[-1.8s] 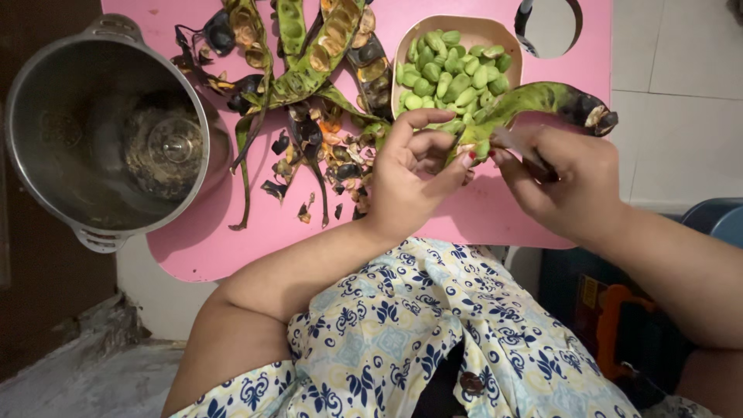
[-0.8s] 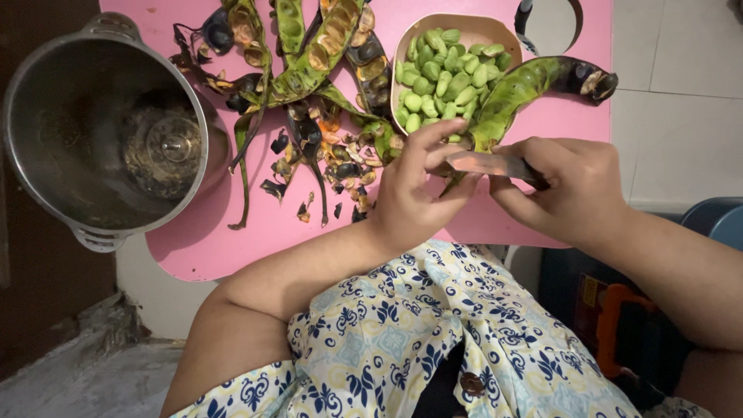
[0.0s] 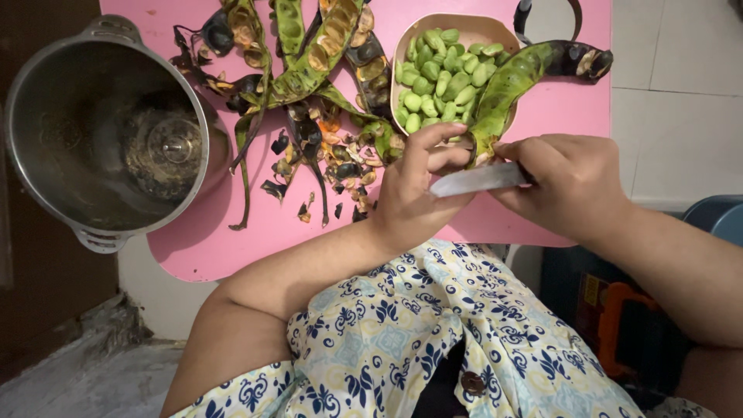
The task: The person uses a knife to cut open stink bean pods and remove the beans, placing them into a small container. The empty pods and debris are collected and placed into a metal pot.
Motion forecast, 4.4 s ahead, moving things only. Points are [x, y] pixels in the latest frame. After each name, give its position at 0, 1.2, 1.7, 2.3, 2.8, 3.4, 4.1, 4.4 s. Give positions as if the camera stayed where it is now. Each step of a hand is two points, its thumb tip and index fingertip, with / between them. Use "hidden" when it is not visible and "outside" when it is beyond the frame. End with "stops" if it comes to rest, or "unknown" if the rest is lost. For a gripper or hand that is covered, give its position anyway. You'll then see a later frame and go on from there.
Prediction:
knife with wooden handle: [499, 175] [546, 107] [542, 105] [526, 122] [525, 126] [515, 118] [503, 193] [479, 183]
long green stink bean pod with blackened tip: [499, 95] [497, 100] [499, 104] [500, 112] [500, 115] [495, 116] [514, 98] [536, 92]
left hand: [479, 183]/[456, 127] [471, 166]/[480, 135] [474, 167]/[482, 139] [481, 170]/[470, 151] [473, 160]/[470, 151] [450, 142]/[451, 140] [455, 148]/[456, 132] [455, 149]/[461, 137]
right hand: [486, 173]/[509, 160] [505, 151]/[502, 148] [504, 154]/[501, 151] [491, 169]/[490, 162] [490, 168]/[491, 163] [488, 165]/[492, 161] [497, 190]/[491, 155] [496, 198]/[491, 126]

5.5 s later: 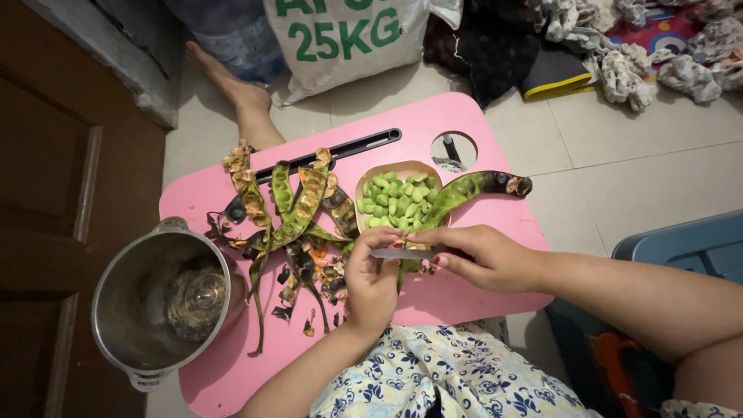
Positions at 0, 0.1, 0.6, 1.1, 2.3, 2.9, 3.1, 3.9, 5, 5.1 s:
knife with wooden handle: [418, 254] [416, 255] [418, 250] [418, 249] [415, 245] [416, 249] [416, 250] [417, 246] [431, 230] [436, 218]
long green stink bean pod with blackened tip: [446, 201] [446, 200] [439, 203] [438, 202] [438, 203] [436, 205] [436, 206] [437, 207] [426, 212] [419, 219]
right hand: [440, 261]/[412, 236] [441, 263]/[410, 235] [435, 261]/[407, 242] [437, 259]/[408, 244] [436, 256]/[411, 239] [437, 259]/[411, 241] [438, 259]/[413, 243] [435, 256]/[409, 241] [452, 235]/[427, 230] [458, 224]/[435, 218]

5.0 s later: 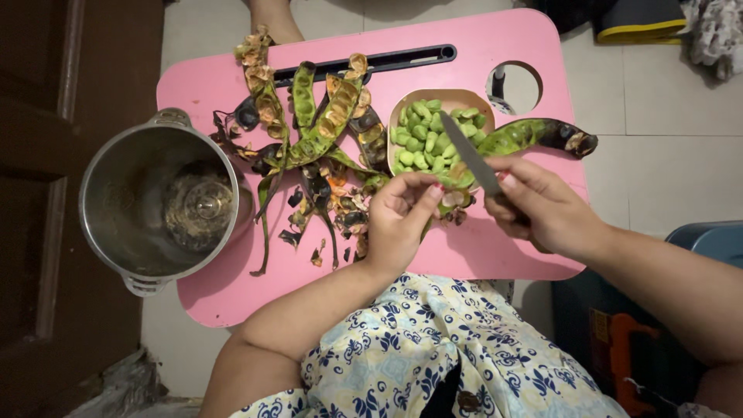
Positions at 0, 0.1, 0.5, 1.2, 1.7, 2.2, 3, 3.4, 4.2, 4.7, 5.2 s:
knife with wooden handle: [482, 172] [490, 159] [484, 176] [490, 168] [497, 160] [494, 166] [527, 145] [513, 159] [480, 159] [460, 192] [462, 194]
long green stink bean pod with blackened tip: [485, 149] [476, 156] [476, 156] [476, 156] [473, 159] [466, 170] [481, 164] [468, 163] [460, 175] [452, 165] [453, 166]
left hand: [437, 189]/[440, 181] [433, 187]/[435, 177] [408, 155]/[403, 146] [411, 163]/[414, 146] [471, 215]/[462, 187] [443, 188]/[436, 142] [479, 226]/[474, 209] [457, 206]/[457, 205] [449, 198]/[454, 188] [440, 197]/[447, 184] [434, 196]/[442, 191]
right hand: [507, 181]/[475, 171] [516, 170]/[488, 158] [479, 209]/[467, 198] [499, 213]/[492, 202] [503, 189]/[482, 155] [495, 193]/[474, 143] [495, 192]/[499, 168] [496, 194]/[496, 143] [498, 188]/[486, 139] [484, 201]/[458, 156] [484, 211]/[456, 167]

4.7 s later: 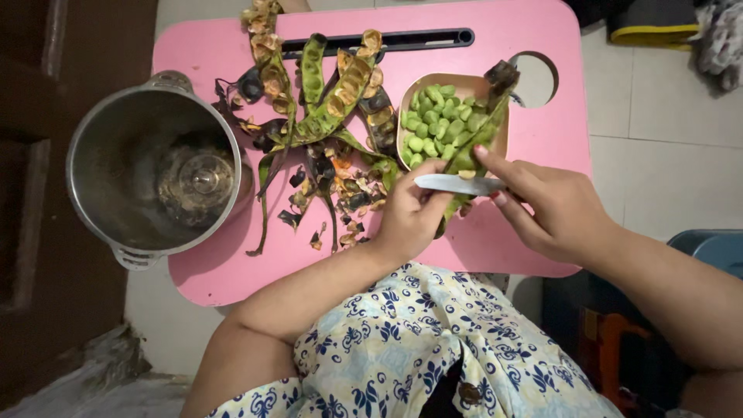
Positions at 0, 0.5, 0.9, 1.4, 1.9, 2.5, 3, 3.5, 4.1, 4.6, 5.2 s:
knife with wooden handle: [476, 186] [477, 187] [479, 189] [480, 192] [476, 188] [476, 186] [480, 183] [496, 173] [512, 208] [528, 179] [537, 150]
long green stink bean pod with blackened tip: [469, 157] [473, 158] [473, 162] [475, 166] [481, 166] [478, 168] [476, 169] [477, 179] [477, 169] [480, 169] [483, 171]
left hand: [453, 189]/[461, 176] [449, 187]/[457, 184] [456, 191]/[465, 191] [457, 190]/[463, 190] [469, 200]/[482, 192] [460, 198]/[474, 187] [467, 191]/[464, 195] [463, 193]/[466, 184] [461, 184]/[464, 174] [462, 190]/[463, 175] [466, 191]/[467, 179]
right hand: [499, 197]/[478, 148] [498, 207]/[475, 159] [502, 203]/[478, 163] [507, 205]/[485, 164] [496, 200]/[489, 179] [500, 199]/[486, 179] [509, 185]/[486, 189] [521, 162]/[501, 182] [501, 207]/[493, 180] [493, 192]/[496, 180] [505, 183]/[499, 179]

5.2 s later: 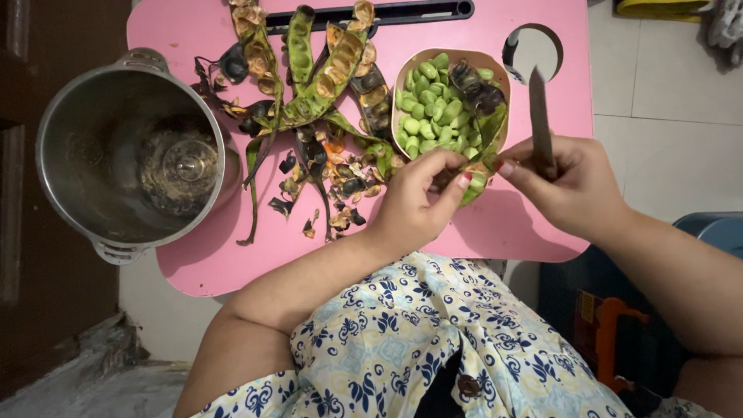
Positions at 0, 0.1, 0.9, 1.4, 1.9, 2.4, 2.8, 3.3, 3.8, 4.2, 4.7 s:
knife with wooden handle: [541, 134] [539, 128] [543, 107] [542, 121] [531, 130] [537, 125] [545, 121] [548, 124] [545, 126] [549, 122] [562, 120]
long green stink bean pod with blackened tip: [484, 157] [485, 157] [503, 160] [484, 157] [489, 162] [494, 156] [497, 152] [499, 149] [498, 149] [502, 142] [509, 139]
small green stink bean: hidden hidden hidden [479, 167] hidden hidden hidden [480, 185] [475, 184] [478, 180] [468, 164]
left hand: [466, 178]/[467, 165] [466, 181]/[467, 167] [488, 210]/[489, 195] [466, 175]/[471, 153] [472, 188]/[470, 172] [475, 189]/[472, 173] [475, 192]/[475, 174] [473, 195]/[474, 158] [481, 195]/[471, 152] [482, 201]/[464, 149] [467, 183]/[468, 152]
right hand: [507, 169]/[501, 164] [506, 166]/[501, 164] [502, 147]/[494, 114] [507, 176]/[507, 160] [505, 163]/[504, 177] [504, 169]/[503, 178] [497, 177]/[491, 165] [500, 168]/[494, 164] [497, 172]/[490, 164] [502, 163]/[494, 156] [511, 154]/[508, 148]

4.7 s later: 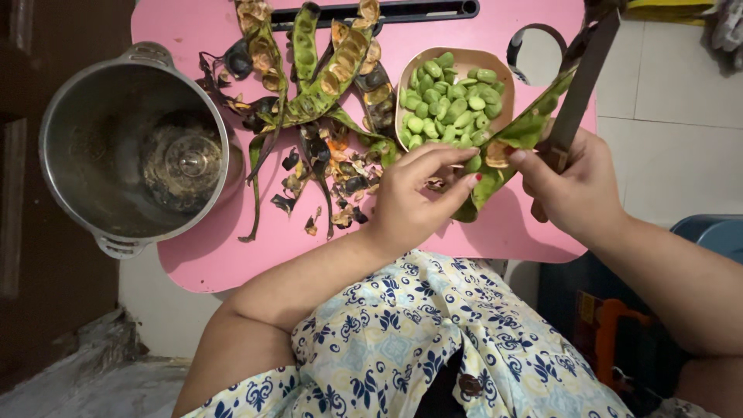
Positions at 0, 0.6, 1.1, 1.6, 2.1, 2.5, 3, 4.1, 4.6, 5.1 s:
knife with wooden handle: [567, 121] [538, 125] [511, 151] [476, 164] [483, 168] [483, 170] [477, 166] [497, 156] [515, 174] [533, 171]
long green stink bean pod with blackened tip: [513, 139] [501, 153] [484, 163] [464, 164] [465, 165] [466, 168] [470, 170] [471, 172] [481, 179] [481, 180]
small green stink bean: [472, 163] [472, 125] hidden hidden hidden hidden hidden hidden hidden hidden
left hand: [470, 182]/[472, 151] [458, 157]/[474, 127] [467, 178]/[477, 165] [453, 167]/[454, 138] [453, 170]/[460, 147] [454, 174]/[463, 151] [459, 177]/[463, 153] [458, 168]/[471, 154] [473, 185]/[479, 170] [477, 188]/[481, 179]
right hand: [515, 154]/[511, 148] [497, 178]/[490, 156] [490, 212]/[488, 183] [497, 180]/[481, 130] [512, 186]/[481, 139] [506, 186]/[485, 145] [499, 180]/[487, 145] [521, 165]/[489, 143] [500, 179]/[510, 159] [502, 164]/[515, 161]

